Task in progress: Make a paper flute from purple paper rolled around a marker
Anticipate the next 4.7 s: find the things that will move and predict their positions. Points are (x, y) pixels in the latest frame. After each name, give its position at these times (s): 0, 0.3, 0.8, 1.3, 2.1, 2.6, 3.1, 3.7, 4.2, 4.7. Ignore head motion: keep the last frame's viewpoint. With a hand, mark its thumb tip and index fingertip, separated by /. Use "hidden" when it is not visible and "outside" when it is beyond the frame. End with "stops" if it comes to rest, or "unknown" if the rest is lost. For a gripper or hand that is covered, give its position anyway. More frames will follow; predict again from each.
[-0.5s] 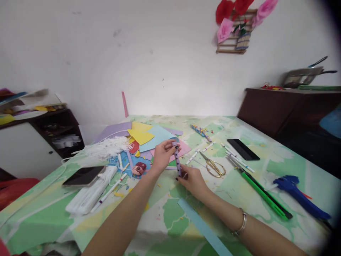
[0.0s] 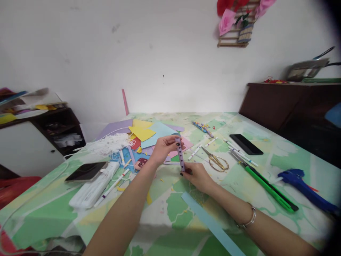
purple paper flute with dots: (181, 155) (180, 157) (180, 157) (191, 145) (200, 145) (198, 146) (205, 148) (201, 143) (203, 137) (203, 135)
light blue paper sheet: (159, 132) (159, 132) (159, 132) (159, 132) (159, 132) (159, 132) (159, 132) (161, 134) (163, 104) (168, 108)
left hand: (181, 143)/(181, 139) (180, 142)/(183, 142) (176, 137)/(181, 151) (181, 143)/(182, 148) (172, 154)/(172, 151) (173, 157)/(176, 153) (172, 157)/(174, 154) (168, 141)/(169, 141) (163, 114)/(164, 106) unknown
right hand: (184, 174)/(184, 175) (182, 175)/(184, 177) (181, 175)/(186, 178) (192, 159)/(191, 162) (210, 152)/(205, 148) (209, 153)/(205, 148) (211, 148)/(209, 148) (210, 152)/(208, 147) (210, 147)/(209, 144) (210, 147)/(209, 144)

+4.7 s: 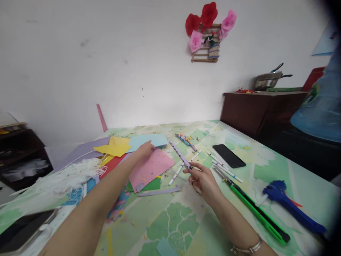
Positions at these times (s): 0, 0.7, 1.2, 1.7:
purple paper flute with dots: (181, 156) (183, 159) (184, 167) (185, 168)
pink paper sheet: (151, 168) (149, 165) (154, 153) (115, 138)
light blue paper sheet: (142, 130) (148, 144) stops
right hand: (189, 170)/(189, 165) (188, 173)/(189, 168) (191, 169)/(192, 163) (171, 231)/(177, 217)

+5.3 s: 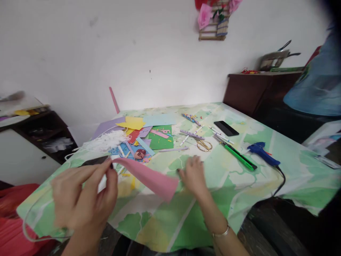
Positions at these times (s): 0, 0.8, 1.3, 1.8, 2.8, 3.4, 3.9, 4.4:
pink paper sheet: (151, 178) (168, 181) (182, 179) (193, 177) (177, 173) (178, 167) (181, 165) (176, 165)
left hand: (111, 174)/(109, 159) (157, 175)/(165, 171) unknown
right hand: (182, 170)/(188, 159) (214, 176)/(208, 172) unknown

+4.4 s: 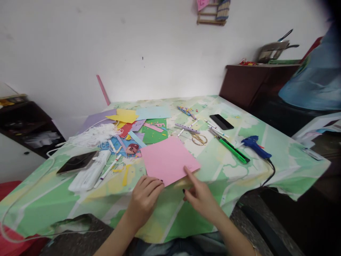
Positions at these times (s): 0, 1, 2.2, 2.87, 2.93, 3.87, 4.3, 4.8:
pink paper sheet: (169, 160) (167, 158) (169, 159) (169, 159) (169, 159) (166, 151) (170, 135) (157, 102)
left hand: (160, 187)/(167, 186) (154, 184)/(156, 185) (154, 183)/(157, 184) (154, 184)/(156, 184) (154, 183)/(156, 184) (148, 168)/(153, 167) (127, 120)/(128, 119) (130, 130)/(127, 128)
right hand: (187, 190)/(186, 167) (194, 169)/(192, 171) (201, 167)/(201, 167) (263, 179)/(222, 185) (256, 189)/(238, 196) (189, 159)/(185, 160) (183, 133)/(181, 132) (173, 103)/(176, 100)

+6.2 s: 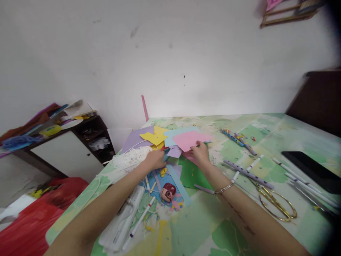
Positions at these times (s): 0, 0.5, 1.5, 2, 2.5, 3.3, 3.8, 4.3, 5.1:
pink paper sheet: (192, 139) (191, 136) (204, 140) stops
small purple paper piece: (175, 152) (179, 149) (196, 155) stops
left hand: (166, 162)/(164, 158) (166, 161)/(163, 159) (160, 155)/(157, 155) (158, 155)/(157, 156) (157, 156)/(157, 157) (159, 155)/(155, 157) (158, 155)/(157, 156) (159, 155)/(157, 156) (158, 159)/(158, 160)

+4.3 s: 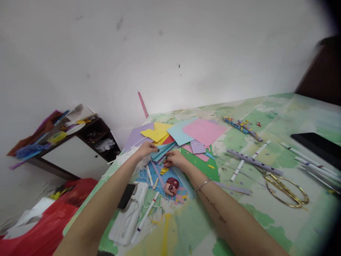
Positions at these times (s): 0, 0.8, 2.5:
right hand: (167, 161)/(163, 155) (161, 153)/(160, 156) (160, 149)/(158, 151)

